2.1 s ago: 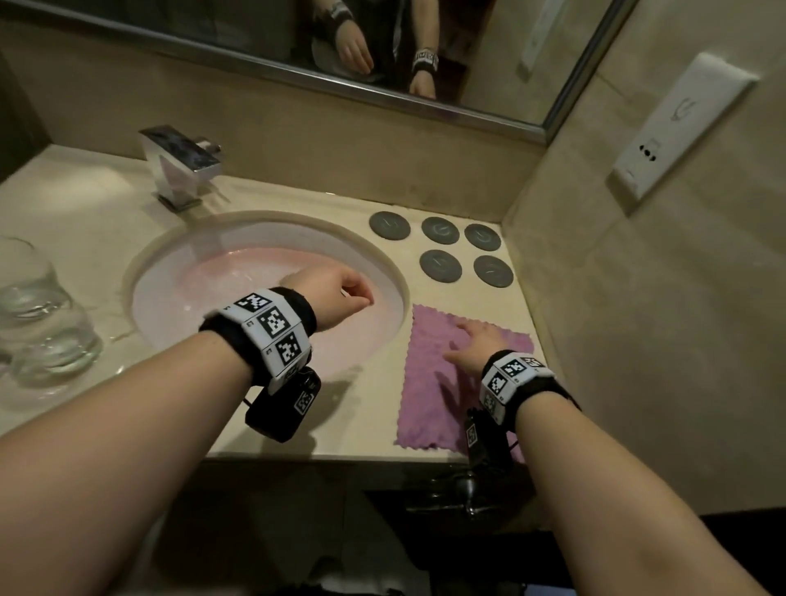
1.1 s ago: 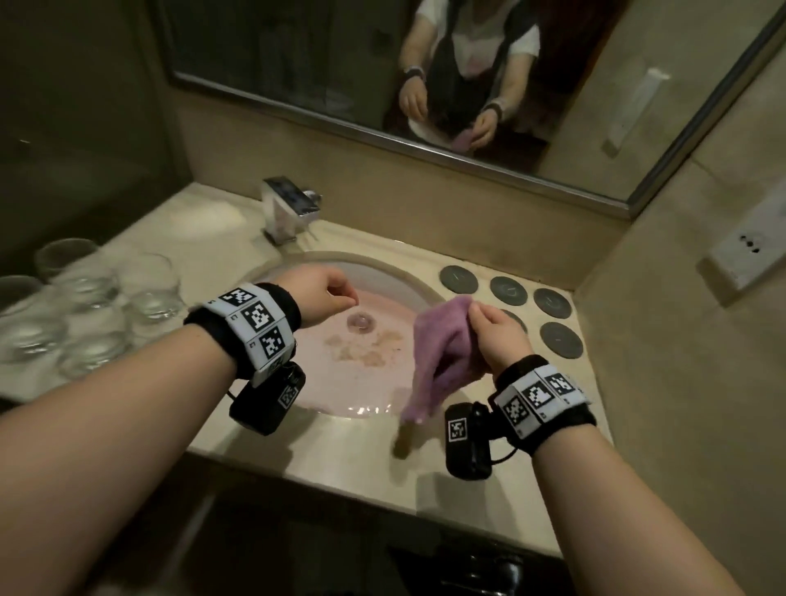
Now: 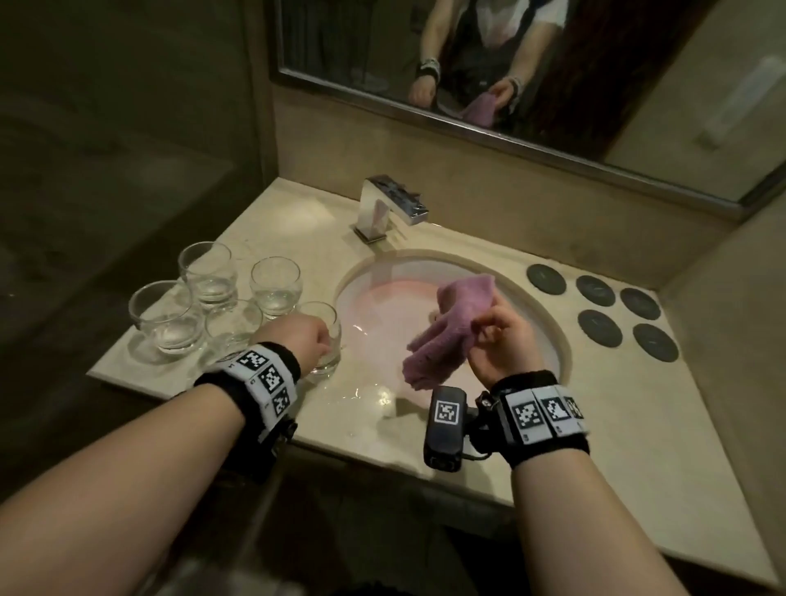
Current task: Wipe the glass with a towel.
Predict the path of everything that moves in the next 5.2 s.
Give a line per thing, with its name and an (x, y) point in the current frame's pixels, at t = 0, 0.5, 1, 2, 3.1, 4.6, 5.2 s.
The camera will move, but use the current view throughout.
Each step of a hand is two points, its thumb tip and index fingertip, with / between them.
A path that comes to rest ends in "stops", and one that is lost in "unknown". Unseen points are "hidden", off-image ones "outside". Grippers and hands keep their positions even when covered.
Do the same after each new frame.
purple and grey towel: (451, 329) (512, 277) (560, 271) (518, 233) (532, 234) (513, 205) (504, 210)
clear drinking glass: (317, 337) (488, 268) (540, 240) (491, 217) (516, 204) (510, 177) (504, 184)
left hand: (325, 343)/(327, 348) (488, 283)/(492, 291) (543, 251)/(547, 254) (487, 214)/(492, 219) (508, 211)/(520, 221) (505, 148)/(503, 167) (501, 150)/(502, 173)
right hand: (470, 323)/(465, 285) (518, 275)/(493, 243) (587, 213)/(561, 217) (510, 196)/(513, 192) (538, 175)/(510, 192) (522, 171)/(523, 147) (518, 173)/(550, 137)

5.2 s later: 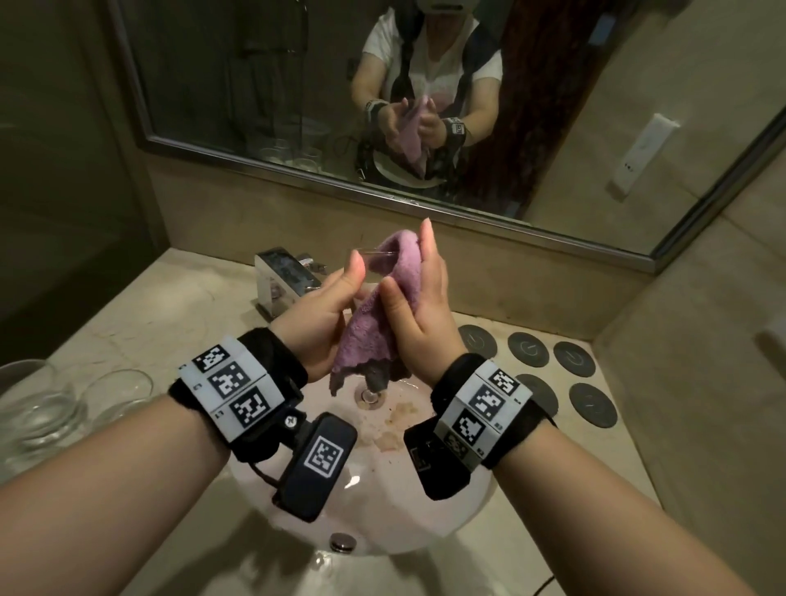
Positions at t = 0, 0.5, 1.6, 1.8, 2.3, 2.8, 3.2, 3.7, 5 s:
purple and grey towel: (378, 315) (390, 285) (407, 274) (412, 270) (416, 278) (422, 273) (424, 261) (430, 280) (377, 257)
clear drinking glass: (378, 280) (390, 251) (409, 230) (404, 228) (412, 232) (415, 229) (412, 231) (401, 252) (337, 276)
left hand: (363, 247)/(382, 261) (391, 223)/(381, 244) (388, 206)/(437, 227) (423, 213)/(415, 227) (380, 195)/(435, 241) (384, 195)/(430, 242) (394, 189)/(416, 227) (422, 279)/(416, 233) (307, 236)/(353, 276)
right hand: (381, 277)/(426, 223) (395, 231)/(399, 221) (416, 230)/(456, 185) (420, 235)/(460, 189) (427, 222)/(458, 191) (427, 234)/(480, 182) (404, 241)/(481, 182) (434, 217)/(425, 217) (399, 242)/(399, 229)

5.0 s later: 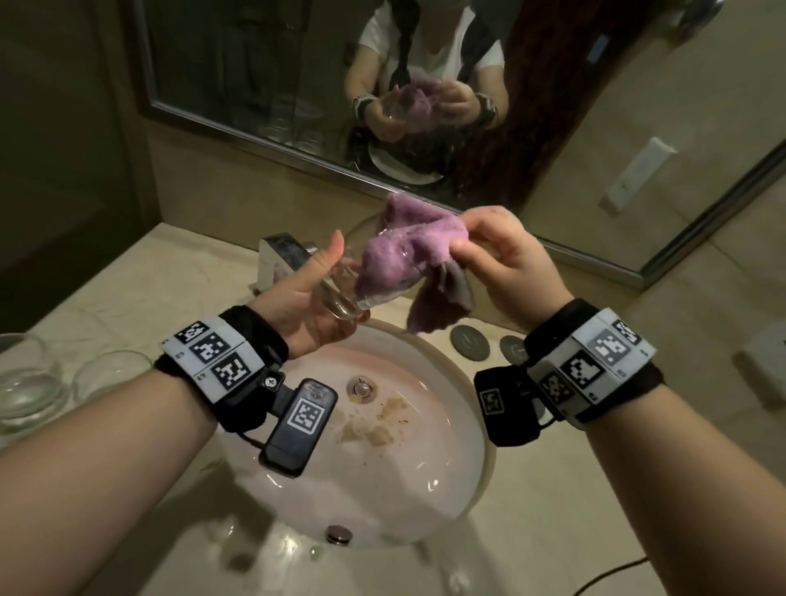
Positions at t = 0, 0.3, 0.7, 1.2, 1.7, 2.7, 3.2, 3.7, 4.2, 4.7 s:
purple and grey towel: (415, 256) (399, 258) (397, 261) (396, 267) (424, 249) (388, 243) (413, 237) (396, 244) (384, 243) (406, 237)
clear drinking glass: (366, 270) (371, 266) (367, 269) (383, 267) (413, 250) (387, 238) (400, 231) (398, 236) (387, 235) (393, 230)
left hand: (346, 228)/(377, 271) (348, 228)/(390, 269) (356, 221)/(397, 274) (374, 220)/(408, 259) (418, 232)/(401, 223) (340, 173)/(388, 250) (392, 216)/(384, 197) (384, 192)/(387, 218) (354, 166)/(385, 236) (379, 199)/(379, 202)
right hand: (439, 243)/(442, 230) (426, 253)/(415, 261) (410, 328)/(400, 231) (418, 332)/(393, 246) (413, 285)/(418, 262) (388, 276)/(380, 248) (400, 265)/(396, 246) (398, 278)/(383, 244) (402, 271)/(379, 247) (403, 270)/(390, 233)

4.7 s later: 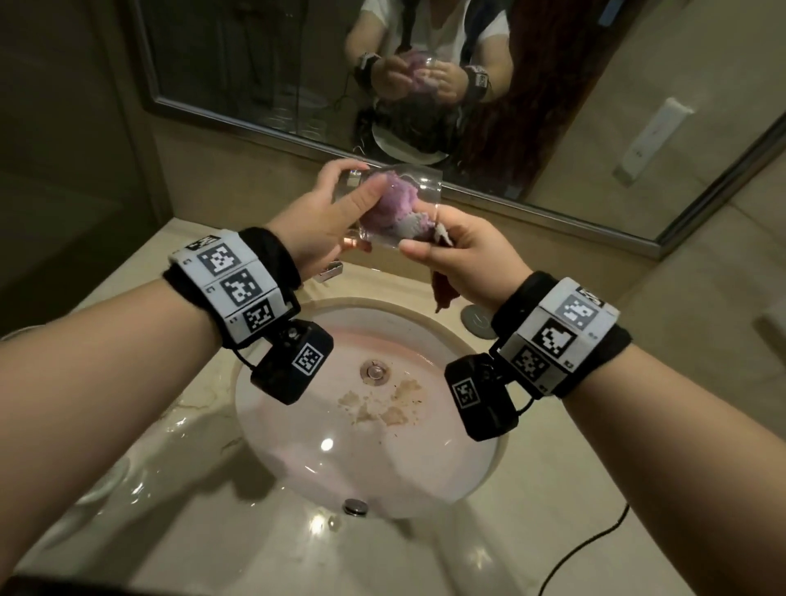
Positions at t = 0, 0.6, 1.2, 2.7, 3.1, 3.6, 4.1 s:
purple and grey towel: (403, 211) (414, 204) (445, 210) (411, 218) (411, 218) (416, 233) (401, 233)
left hand: (373, 174)/(376, 178) (388, 194)/(378, 156) (361, 175)/(373, 205) (355, 159)/(372, 205) (378, 150)/(377, 177) (379, 160)/(395, 206) (348, 153)/(392, 221)
right hand: (402, 244)/(388, 209) (408, 229)/(394, 204) (472, 165)/(452, 172) (399, 227)/(425, 163) (405, 234)/(405, 202) (403, 251)/(403, 236) (399, 246)/(396, 238)

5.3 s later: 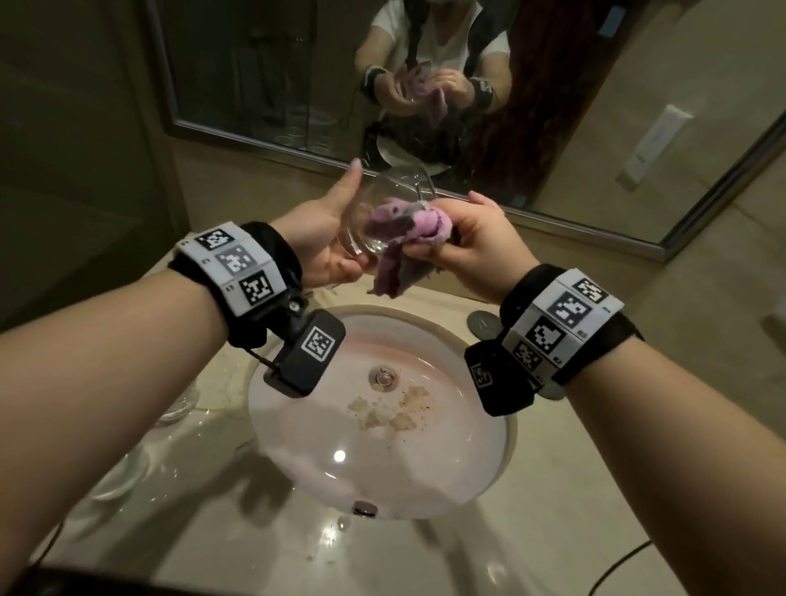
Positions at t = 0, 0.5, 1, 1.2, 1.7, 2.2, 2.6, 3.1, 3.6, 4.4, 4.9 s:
purple and grey towel: (403, 237) (413, 232) (427, 231) (417, 241) (419, 244) (480, 273) (454, 310) (634, 423) (698, 449) (666, 430) (663, 401)
clear drinking glass: (388, 213) (389, 210) (392, 213) (386, 228) (393, 229) (384, 246) (423, 265) (510, 347) (573, 423) (592, 434) (591, 437)
left hand: (362, 161)/(392, 221) (348, 154)/(396, 218) (412, 253)/(388, 195) (395, 185)/(403, 229) (393, 271)/(415, 168) (400, 281)/(380, 208) (439, 302)/(411, 224) (511, 389)/(515, 305) (568, 451)/(568, 383) (584, 459)/(584, 399) (571, 437)/(562, 367)
right hand: (397, 244)/(402, 239) (415, 235)/(408, 226) (420, 219)/(417, 225) (418, 237)/(413, 232) (404, 228)/(406, 234) (517, 244)/(473, 248) (484, 284)/(440, 279) (677, 406)/(642, 405) (739, 428)/(686, 440) (684, 411)/(656, 424) (680, 382)/(651, 395)

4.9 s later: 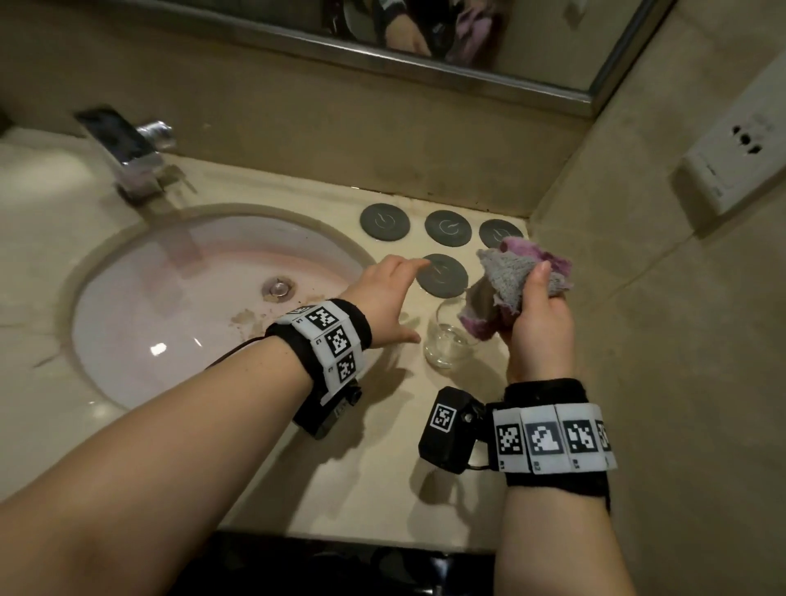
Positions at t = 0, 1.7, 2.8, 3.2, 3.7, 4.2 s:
purple and grey towel: (513, 283) (216, 229) (181, 223) (186, 184) (231, 165) (233, 139)
clear drinking glass: hidden outside (16, 188) outside (35, 103) (37, 85)
left hand: (421, 334)/(423, 254) (24, 239)/(30, 247) (157, 239)/(157, 234) (151, 201)/(145, 195) (166, 174)/(168, 170) (148, 127)/(162, 148)
right hand: (535, 256)/(501, 277) (233, 185)/(213, 219) (165, 193)/(181, 149) (154, 186)/(179, 139) (210, 113)/(235, 129) (226, 87)/(230, 97)

